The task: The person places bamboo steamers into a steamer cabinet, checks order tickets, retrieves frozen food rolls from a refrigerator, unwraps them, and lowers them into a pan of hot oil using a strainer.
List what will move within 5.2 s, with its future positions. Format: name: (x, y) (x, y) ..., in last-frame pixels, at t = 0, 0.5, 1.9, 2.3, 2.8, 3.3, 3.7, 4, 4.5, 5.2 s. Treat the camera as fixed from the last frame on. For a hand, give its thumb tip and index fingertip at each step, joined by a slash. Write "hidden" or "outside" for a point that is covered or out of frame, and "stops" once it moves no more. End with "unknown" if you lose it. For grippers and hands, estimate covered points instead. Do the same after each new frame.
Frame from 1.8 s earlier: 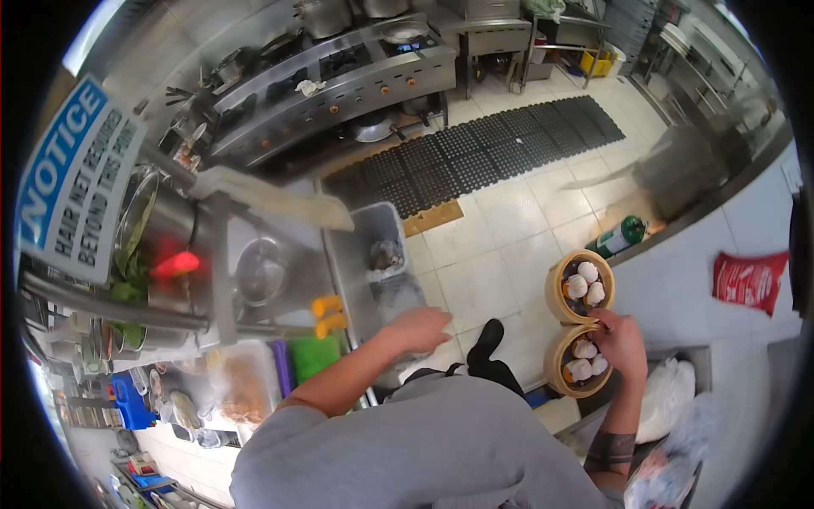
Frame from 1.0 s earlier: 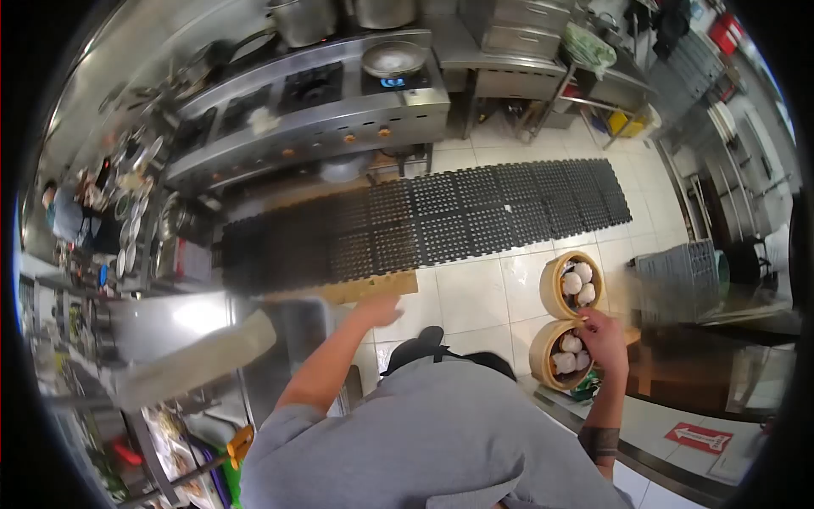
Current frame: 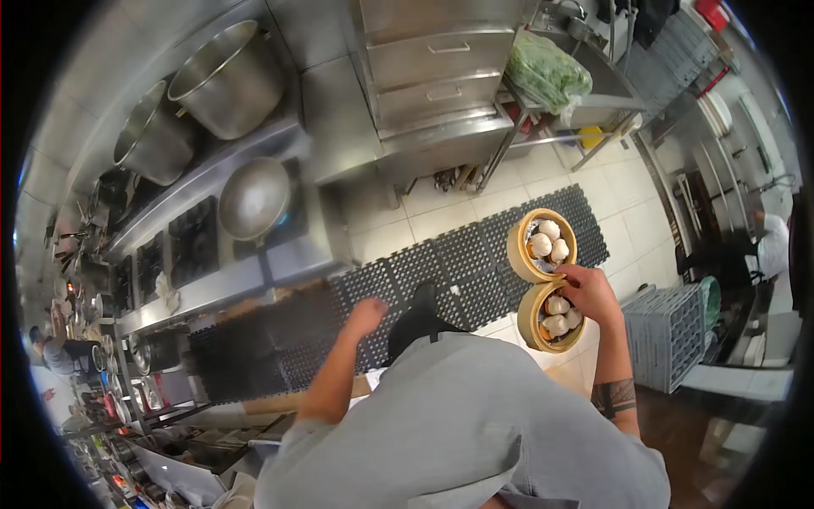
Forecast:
pair of bamboo steamers with dumplings: (547, 280) (586, 140) (470, 51) (470, 51) hidden hidden hidden hidden hidden hidden
steel steamer cabinet drawer: (443, 56) (442, 54) (489, 124) (450, 59) (443, 56) (443, 56) (443, 56) (443, 56) hidden hidden
stove burner knob: hidden hidden hidden hidden hidden hidden hidden hidden (201, 328) (183, 324)
left hand: (386, 303)/(381, 308) (454, 46)/(444, 41) (516, 126)/(498, 117) (467, 53)/(459, 52) (438, 139)/(436, 141) (512, 395)/(511, 398) (470, 350)/(465, 349) (455, 377)/(451, 375) (345, 461)/(344, 458) (280, 455)/(284, 452)
right hand: (566, 284)/(559, 268) (605, 147)/(595, 135) (502, 44)/(495, 40) (542, 122)/(541, 125) (449, 158)/(447, 162) (425, 180)/(427, 191) (419, 203)/(417, 206) (381, 275)/(385, 275) (243, 380)/(247, 374) (177, 321)/(191, 321)

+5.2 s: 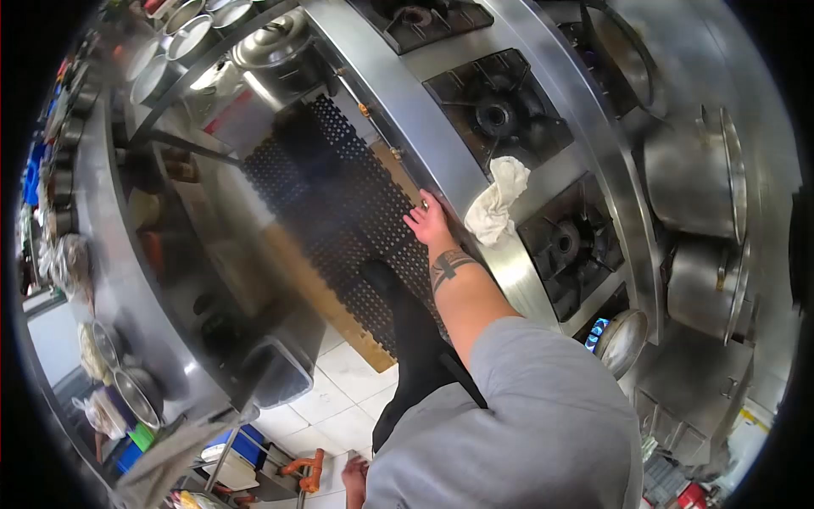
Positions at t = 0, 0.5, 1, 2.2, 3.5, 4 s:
left hand: (356, 458)/(360, 454) (333, 429)/(335, 423) (328, 428)/(333, 423) (342, 439)/(342, 433) (383, 491)/(383, 485) (289, 502)/(289, 496)
right hand: (423, 187)/(420, 196) (419, 186)/(421, 196) (420, 191)/(421, 194) (407, 196)/(409, 198) (194, 491)/(187, 477) (225, 480)/(231, 475)

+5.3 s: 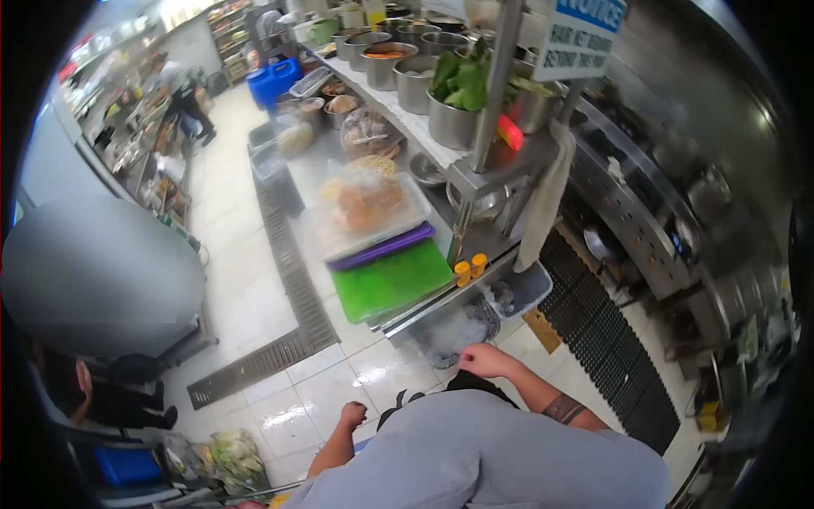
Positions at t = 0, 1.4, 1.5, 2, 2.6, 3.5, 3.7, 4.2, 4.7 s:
left hand: (364, 405)/(366, 403) (509, 348)/(504, 344) (510, 347)/(506, 344) (459, 386)/(448, 393) (353, 421)/(347, 420) (274, 424)/(277, 429) (262, 386)/(264, 391) (192, 264)/(194, 267) (208, 222)/(210, 227)
right hand: (458, 362)/(463, 359) (604, 345)/(606, 351) (604, 341)/(606, 347) (572, 323)/(573, 321) (384, 393)/(387, 387) (226, 181)/(227, 179) (224, 169)/(227, 169) (203, 99)/(205, 93) outside

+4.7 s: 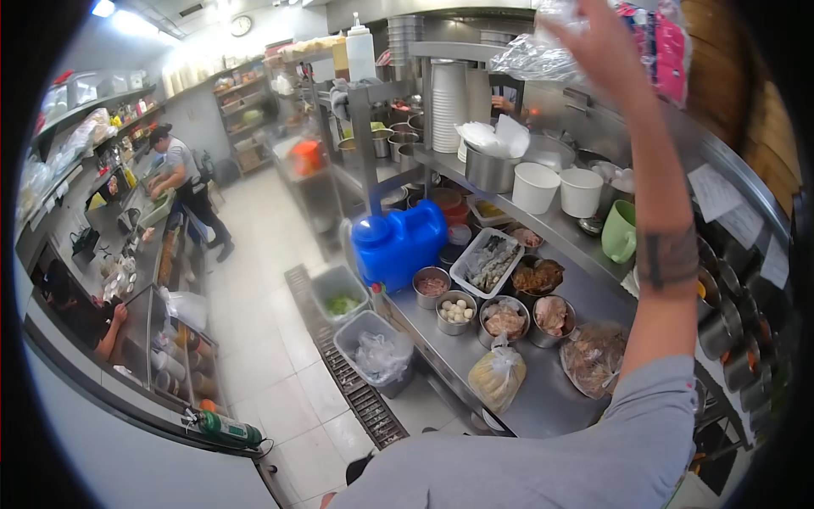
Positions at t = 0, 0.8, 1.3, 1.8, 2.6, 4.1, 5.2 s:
plastic sleeve of clear containers: (541, 48) (569, 38) (541, 26) (548, 53) (548, 53) (548, 53) hidden
clear plastic container: hidden hidden hidden (509, 31) (481, 485) outside hidden
clear plastic container: hidden hidden hidden (425, 128) (462, 272) hidden hidden
left hand: (342, 487)/(345, 490) (301, 359)/(304, 363) (303, 346)/(306, 350) (362, 320)/(380, 332) (463, 262)/(431, 248) outside (662, 348)/(661, 344)
right hand: (543, 22)/outside outside outside (485, 17)/(550, 7) (515, 507)/(500, 482) outside outside

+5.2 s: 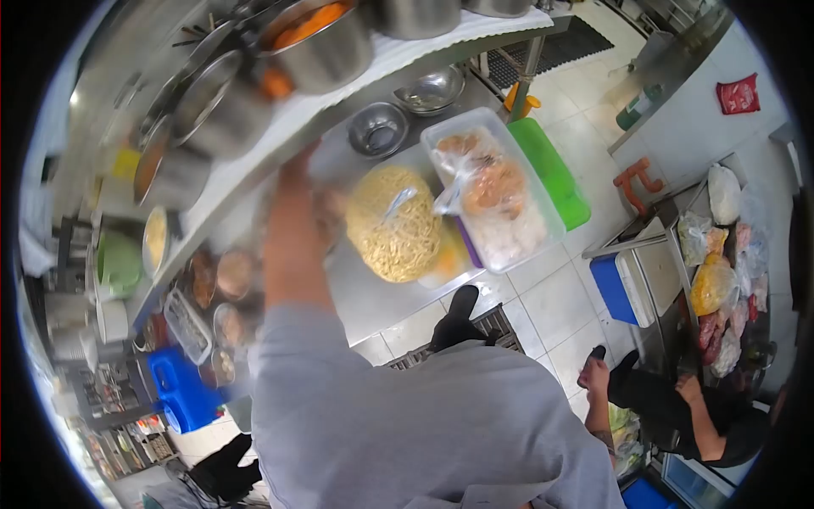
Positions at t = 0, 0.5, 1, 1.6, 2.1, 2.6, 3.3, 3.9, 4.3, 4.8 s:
left hand: (309, 133)/(305, 130) (313, 157)/(309, 153) (574, 122)/(568, 124) (576, 31)/(563, 29) (555, 16)/(543, 15) (516, 8)/(504, 12) outside/(381, 5) (330, 13)/(327, 22) (307, 47)/(306, 59) (266, 88)/(263, 101)
right hand: (591, 356)/(589, 358) (604, 345)/(603, 347) (653, 187)/(649, 188) (661, 188)/(662, 190) (634, 116)/(636, 117) (559, 25)/(558, 26) (448, 3)/(450, 7) (326, 24)/(327, 25) (298, 47)/(300, 47) (259, 50)/(259, 52)

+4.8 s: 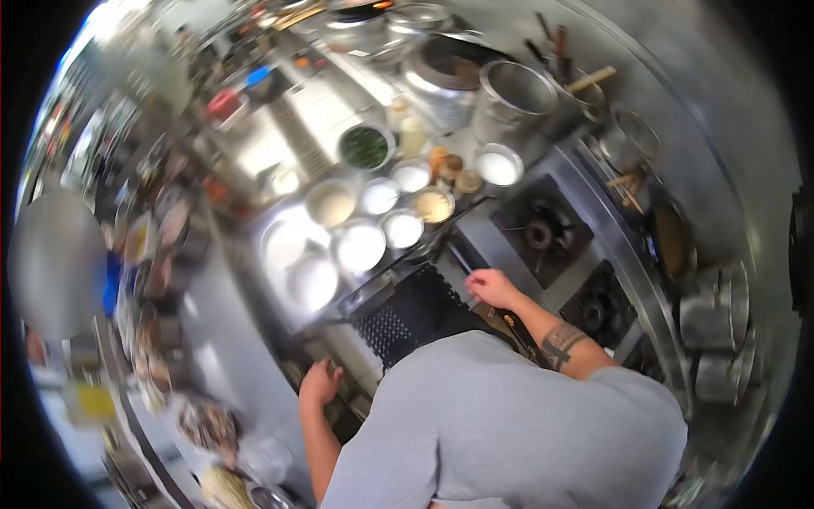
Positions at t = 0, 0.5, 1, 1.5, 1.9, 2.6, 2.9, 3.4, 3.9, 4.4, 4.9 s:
left hand: (342, 368)/(330, 357) (390, 278)/(383, 275) (445, 296)/(446, 290) (531, 412)/(532, 400) (586, 508)/(588, 500) outside outside outside/(652, 506) (640, 497)/(637, 496) (662, 500)/(660, 501) outside
right hand: (474, 281)/(470, 281) (503, 183)/(497, 182) (572, 358)/(571, 355) (571, 470)/(573, 465) outside outside outside outside (699, 502)/(698, 500) (722, 456)/(722, 454) (727, 454)/(727, 454)

